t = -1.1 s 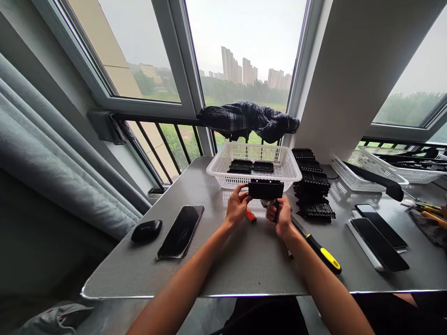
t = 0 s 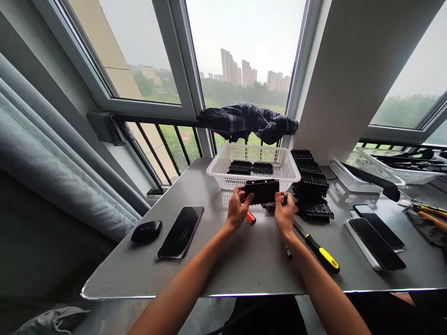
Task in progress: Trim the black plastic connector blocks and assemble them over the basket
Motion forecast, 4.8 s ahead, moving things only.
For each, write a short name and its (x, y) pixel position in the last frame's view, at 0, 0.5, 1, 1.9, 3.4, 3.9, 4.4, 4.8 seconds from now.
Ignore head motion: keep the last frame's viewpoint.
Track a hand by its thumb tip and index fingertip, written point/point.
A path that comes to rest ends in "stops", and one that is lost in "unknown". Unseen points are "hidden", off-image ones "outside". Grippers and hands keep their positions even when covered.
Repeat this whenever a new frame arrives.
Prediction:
black plastic connector block: (261, 192) (247, 180) (261, 195) (260, 196) (247, 189) (253, 194) (259, 200) (257, 197)
green lighter: (285, 200) (258, 215) (263, 219) stops
flat file with black and yellow handle: (310, 242) (310, 242) (310, 242) (310, 242) (308, 222) (295, 187) (275, 205) (281, 198)
left hand: (254, 194)/(247, 191) (243, 191)/(233, 190) (246, 196)/(247, 197) (254, 198)/(247, 190) (242, 192)/(231, 187) (248, 193)/(238, 187) (256, 197)/(251, 191) (252, 195)/(246, 189)
right hand: (277, 194)/(277, 197) (259, 216)/(258, 217) (285, 191)/(273, 201) (276, 200)/(272, 197) (307, 224)/(307, 230) (300, 191)/(299, 201) (271, 202)/(278, 209) (280, 196)/(286, 206)

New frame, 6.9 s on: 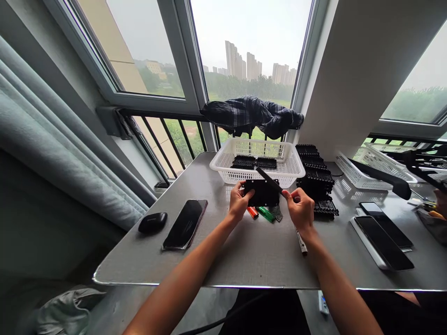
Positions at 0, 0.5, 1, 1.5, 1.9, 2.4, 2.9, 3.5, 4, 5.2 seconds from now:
black plastic connector block: (261, 193) (261, 192) (260, 192) (260, 193) (262, 193) (267, 199) (266, 198) (266, 205) (270, 186) (260, 191)
flat file with black and yellow handle: (284, 193) (284, 192) (289, 192) (280, 196) (291, 193) (288, 188) (297, 191) (294, 193) (295, 192) (286, 194)
left hand: (256, 190)/(250, 183) (256, 190)/(249, 184) (256, 190)/(249, 183) (257, 190)/(251, 183) (257, 191)/(251, 184) (263, 196)/(259, 188) (261, 191)/(255, 182) (268, 197)/(257, 193) (257, 187)/(258, 182) (260, 191)/(251, 187)
right hand: (284, 191)/(290, 201) (284, 191)/(291, 201) (287, 190)/(293, 201) (279, 193)/(285, 203) (283, 190)/(290, 189) (279, 192)/(284, 189) (284, 191)/(286, 198) (280, 192)/(281, 197) (282, 190)/(283, 198) (285, 191)/(275, 201)

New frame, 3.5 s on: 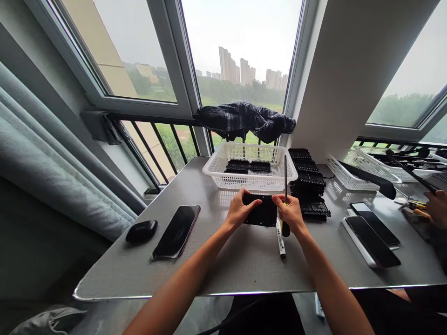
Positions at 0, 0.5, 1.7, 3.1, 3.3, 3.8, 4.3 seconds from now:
black plastic connector block: (260, 209) (263, 191) (253, 196) (254, 196) (253, 196) (255, 197) (252, 196)
flat file with black and yellow handle: (286, 196) (288, 196) (278, 198) (269, 204) (276, 200) (268, 207) (275, 202)
left hand: (261, 201)/(251, 198) (250, 192)/(252, 187) (254, 196)/(244, 192) (254, 196)/(244, 195) (254, 197)/(245, 194) (254, 198)/(245, 196) (251, 196)/(242, 193)
right hand: (273, 196)/(274, 201) (275, 195)/(276, 202) (278, 195)/(269, 206) (268, 202)/(266, 214) (273, 198)/(271, 210) (265, 204)/(266, 220) (273, 200)/(272, 212)

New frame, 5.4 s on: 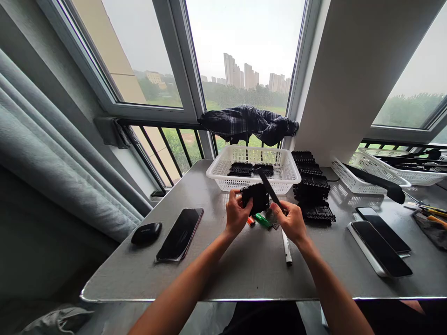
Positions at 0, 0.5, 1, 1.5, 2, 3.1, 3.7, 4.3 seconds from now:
black plastic connector block: (255, 199) (266, 208) (264, 207) (257, 199) (260, 201) (258, 200) (258, 199) (260, 202)
flat file with black and yellow handle: (279, 205) (291, 201) (290, 201) (284, 203) (293, 194) (281, 204) (288, 200) (275, 208)
left hand: (254, 199)/(244, 195) (261, 210)/(267, 202) (260, 209)/(259, 201) (250, 195)/(239, 193) (255, 199)/(249, 193) stops
right hand: (272, 204)/(271, 214) (279, 198)/(281, 203) (277, 200)/(283, 208) (271, 204)/(274, 211) (295, 195)/(291, 209) (277, 200)/(286, 212) (285, 197)/(293, 210) (272, 203)/(281, 214)

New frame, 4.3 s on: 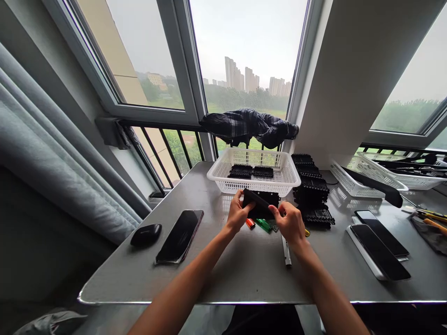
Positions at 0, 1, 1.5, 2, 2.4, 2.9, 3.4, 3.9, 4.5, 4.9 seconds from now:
black plastic connector block: (261, 205) (265, 211) (262, 211) (267, 211) (259, 208) (259, 208) (258, 207) (255, 201) (261, 203) (265, 194)
flat file with black and yellow handle: (275, 210) (292, 203) (288, 205) (294, 201) (280, 204) (279, 208) (275, 211) (280, 203) (292, 206) (290, 204)
left hand: (257, 203)/(249, 196) (261, 206)/(254, 199) (259, 200)/(254, 197) (268, 211)/(262, 199) (259, 203)/(251, 197) (260, 205)/(251, 199) (259, 205)/(248, 201) (255, 201)/(244, 196) (255, 201)/(252, 196) (245, 191)/(255, 194)
right hand: (272, 206)/(281, 216) (281, 200)/(281, 205) (277, 204)/(277, 204) (280, 202)/(281, 195) (279, 202)/(278, 216) (275, 205)/(279, 218) (272, 207)/(276, 220) (279, 202)/(277, 206) (279, 204)/(278, 198) (277, 206)/(280, 194)

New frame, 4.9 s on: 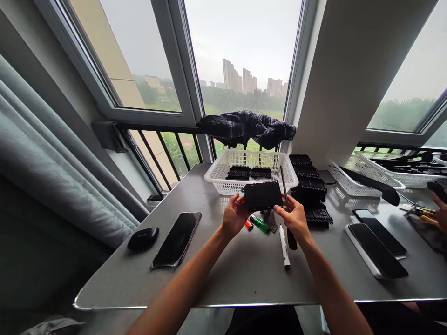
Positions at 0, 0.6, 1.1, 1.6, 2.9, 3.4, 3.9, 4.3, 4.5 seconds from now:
black plastic connector block: (263, 195) (256, 194) (258, 197) (257, 197) (250, 196) (266, 202) (262, 199) (267, 200) (267, 199)
flat file with black and yellow handle: (287, 205) (280, 211) (277, 215) (278, 215) (285, 205) (289, 206) (280, 210) stops
left hand: (242, 193)/(252, 195) (240, 193)/(245, 190) (249, 197)/(247, 192) (247, 196)/(247, 193) (241, 194)/(237, 190) (257, 206)/(251, 199) (268, 216)/(265, 202) (270, 218)/(270, 210) (267, 216)/(265, 209)
right hand: (274, 207)/(277, 195) (274, 206)/(280, 219) (268, 209)/(277, 222) (268, 210)/(278, 223) (276, 204)/(280, 211) (279, 201)/(287, 204) (269, 209)/(272, 199) (265, 215)/(269, 198) (268, 214)/(266, 202)

